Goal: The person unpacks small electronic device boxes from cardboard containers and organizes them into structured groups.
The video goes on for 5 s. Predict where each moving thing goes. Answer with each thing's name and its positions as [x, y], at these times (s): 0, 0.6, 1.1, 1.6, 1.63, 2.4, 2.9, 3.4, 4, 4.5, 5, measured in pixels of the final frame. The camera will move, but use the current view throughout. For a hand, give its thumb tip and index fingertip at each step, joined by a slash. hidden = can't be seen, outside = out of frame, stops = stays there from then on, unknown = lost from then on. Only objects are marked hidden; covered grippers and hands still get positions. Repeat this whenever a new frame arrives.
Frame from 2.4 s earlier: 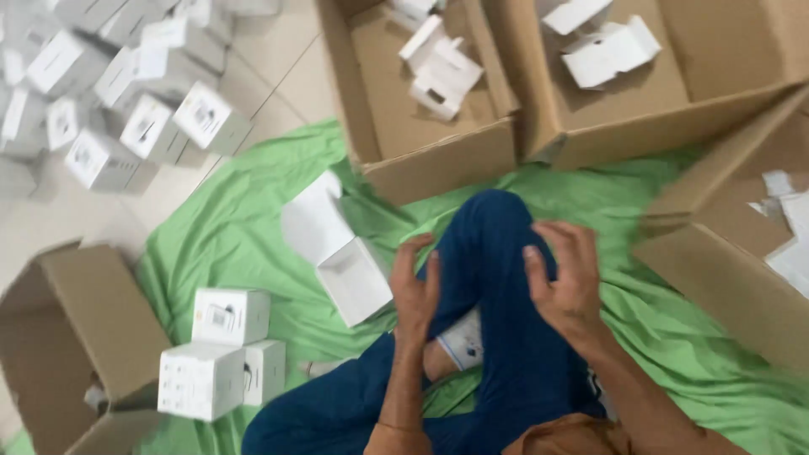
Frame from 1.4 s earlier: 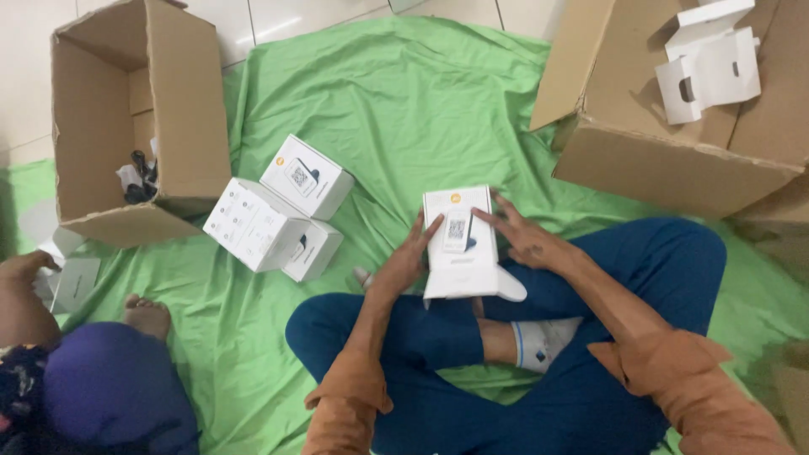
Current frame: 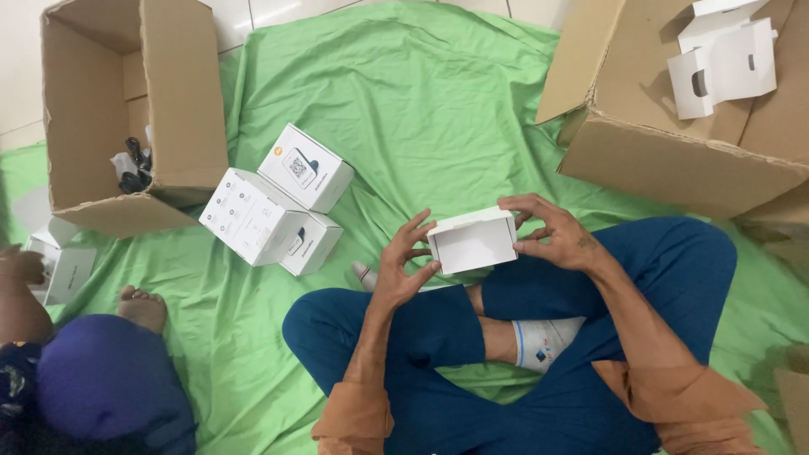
white device box: [473, 241] [477, 236] outside hidden hidden hidden hidden hidden hidden hidden hidden
white device box: [252, 216] [252, 216] [252, 216] [263, 204] [262, 205] [467, 184] [478, 191] [459, 225] [468, 243] [453, 212] [465, 213]
left hand: [442, 264]/[434, 221] [453, 254]/[432, 223] [385, 61]/[358, 38] [207, 221]/[192, 223] [210, 220]/[196, 220] [416, 222]/[409, 179] [448, 218]/[438, 204] [463, 213]/[431, 176] [463, 215]/[453, 174] [353, 214]/[364, 203] [463, 247]/[447, 202]
right hand: [516, 247]/[503, 205] [496, 240]/[508, 195] [493, 19]/outside [270, 212]/[290, 184] [267, 212]/[289, 186] [516, 221]/[523, 164] [506, 167]/[520, 151] [486, 226]/[486, 218] [495, 250]/[489, 246] [472, 210]/[461, 179] [482, 238]/[457, 209]

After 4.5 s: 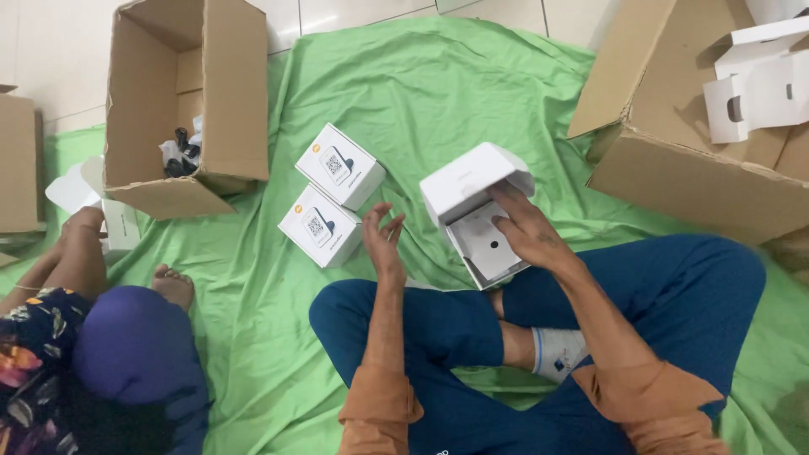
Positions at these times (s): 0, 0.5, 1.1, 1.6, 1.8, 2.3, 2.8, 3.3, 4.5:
white cardboard tray insert: [487, 243] [490, 241] [497, 253] [516, 244] [537, 241] [556, 232] [624, 232] outside hidden
folded white insert with cutouts: hidden hidden hidden hidden hidden hidden [623, 261] [623, 261] [547, 210]
left hand: [384, 210]/[395, 201] [486, 257]/[476, 210] [483, 286]/[461, 217] [487, 236]/[478, 198] [500, 230]/[491, 192] [535, 222]/[527, 179] [591, 261]/[609, 182] outside [507, 227]/[494, 194]
right hand: [502, 221]/[494, 189] [505, 251]/[485, 219] [519, 286]/[519, 220] [548, 262]/[569, 204] [567, 246]/[577, 203] [590, 238]/[599, 203] [644, 279]/[697, 222] outside [546, 239]/[571, 199]

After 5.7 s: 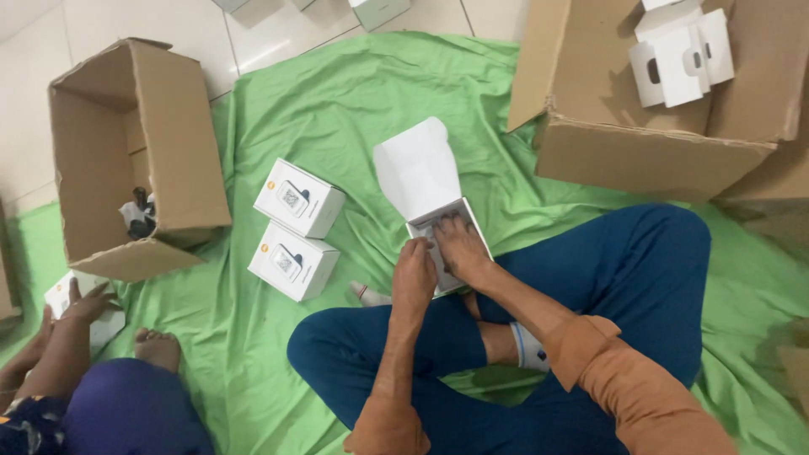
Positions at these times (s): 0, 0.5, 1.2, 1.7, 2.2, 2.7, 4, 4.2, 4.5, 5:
white device box: [437, 227] [436, 231] [440, 222] [440, 222] [440, 222] [440, 222] [440, 222] [440, 222] [440, 222] [457, 264]
white paper leaflets: [445, 257] [452, 252] [497, 241] [599, 255] [598, 273] [606, 304] outside stops
left hand: [427, 256]/[430, 243] [404, 253]/[398, 235] [431, 232]/[431, 220] [449, 228]/[448, 222] [549, 262]/[547, 261] [572, 311]/[568, 302] [669, 282]/[672, 253] [417, 235]/[419, 230] [385, 216]/[397, 210] [408, 242]/[413, 218]
right hand: [443, 258]/[432, 227] [446, 277]/[432, 231] [524, 263]/[529, 245] [637, 291]/[648, 237] [644, 308]/[661, 280] [634, 294]/[643, 278] outside [768, 293]/[807, 276] [490, 165]/[477, 172] [480, 227]/[461, 210]

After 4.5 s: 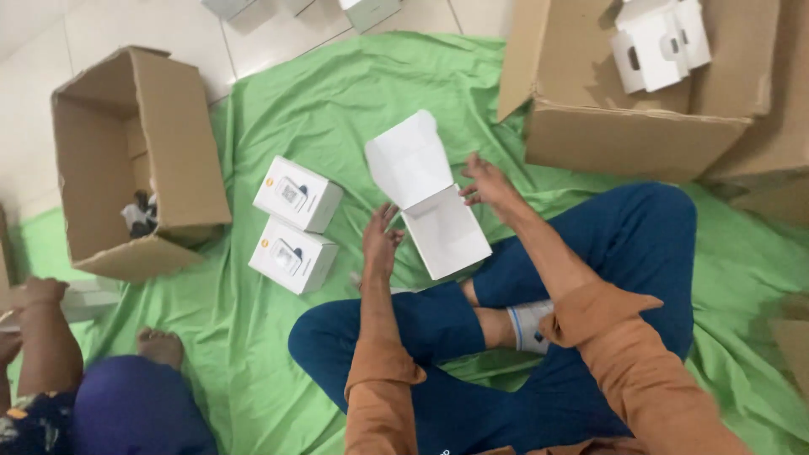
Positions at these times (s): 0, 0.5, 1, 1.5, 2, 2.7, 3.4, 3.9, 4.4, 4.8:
white device box: [435, 215] [449, 260] [450, 247] [437, 227] [438, 228] [443, 239] [568, 191] [610, 202] [464, 213] outside
left hand: [376, 215]/[389, 209] [400, 240]/[403, 216] [407, 260]/[403, 220] [400, 239]/[392, 210] [401, 235]/[392, 212] [420, 263]/[402, 223] [509, 197]/[509, 151] [588, 214]/[585, 183] [436, 223]/[450, 216] [281, 77]/[292, 75]
right hand: [474, 160]/[464, 168] [468, 221]/[450, 205] [485, 241]/[456, 206] [468, 211]/[459, 185] [463, 212]/[456, 181] [474, 241]/[462, 204] [580, 236]/[627, 195] [689, 286]/[731, 236] [489, 207]/[499, 188] outside

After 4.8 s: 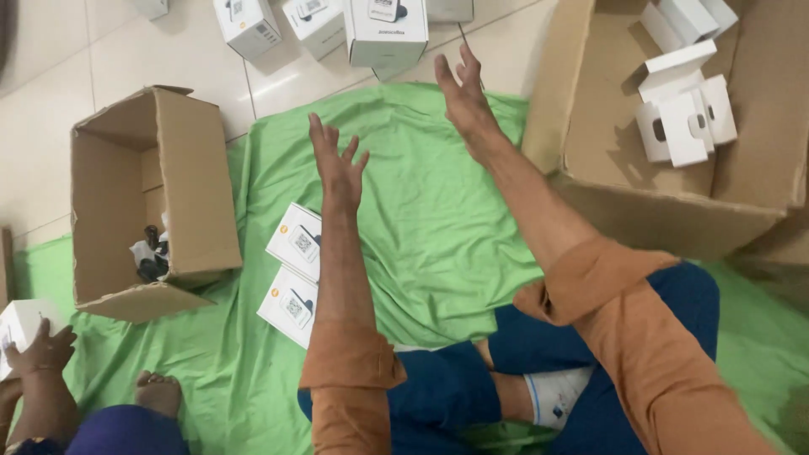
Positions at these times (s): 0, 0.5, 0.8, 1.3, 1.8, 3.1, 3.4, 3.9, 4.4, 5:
white device box: [297, 240] [305, 239] [329, 197] [482, 241] [469, 246] [452, 256] [446, 250] [455, 263] [455, 263] [464, 236]
white cardboard tray insert: hidden hidden hidden hidden hidden [455, 282] [454, 274] [633, 266] outside outside
folded white insert with cutouts: hidden hidden hidden hidden hidden hidden hidden [466, 284] [466, 284] [464, 262]
left hand: [313, 130]/[320, 125] [274, 247]/[253, 248] [303, 214]/[289, 199] [455, 265]/[443, 247] [457, 284]/[464, 279] [453, 308]/[437, 275] [451, 303]/[428, 257] [563, 247]/[547, 221] outside [458, 275]/[448, 253]
right hand: [437, 71]/[463, 51] [314, 216]/[332, 202] [330, 239]/[335, 207] [498, 257]/[511, 230] [489, 272]/[501, 236] [464, 298]/[447, 261] [465, 278]/[446, 248] [627, 305]/[681, 253] outside [471, 282]/[465, 253]

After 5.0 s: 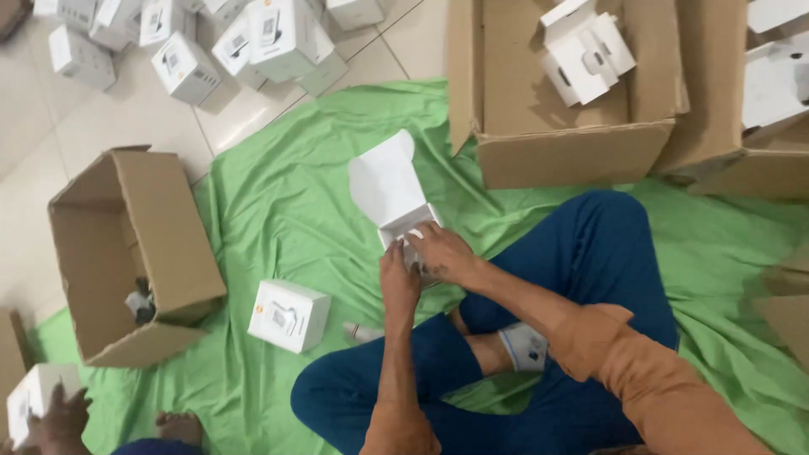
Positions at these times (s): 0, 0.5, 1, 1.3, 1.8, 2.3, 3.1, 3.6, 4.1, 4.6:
white device box: [404, 221] [420, 224] [420, 224] [418, 217] [388, 227] [378, 223] [408, 230] stops
folded white insert with cutouts: [412, 245] [423, 179] [543, 101] [553, 102] stops
white paper leaflets: hidden [440, 248] [440, 248] [440, 248] [407, 252] [393, 244] [536, 250] outside outside outside
narrow brown cardboard carton: [571, 86] [571, 86] [571, 86] [571, 86] [571, 86] [571, 86] [571, 86] [571, 86] [571, 86] [551, 44]
brown cardboard carton with leaflets: [784, 329] [784, 329] [784, 329] [784, 329] [784, 329] [784, 329] [784, 329] [784, 329] [784, 329] outside
left hand: [413, 259]/[399, 240] [409, 193]/[372, 182] [548, 123]/[540, 114] [403, 220]/[400, 210] [390, 274]/[386, 258] [397, 241]/[376, 227] [408, 244]/[396, 234] outside outside [571, 172]/[567, 132]
right hand: [419, 261]/[407, 236] [439, 179]/[447, 153] [565, 114]/[572, 108] [449, 209]/[445, 194] [424, 262]/[402, 227] [404, 242]/[406, 212] [516, 245]/[523, 216] outside outside outside

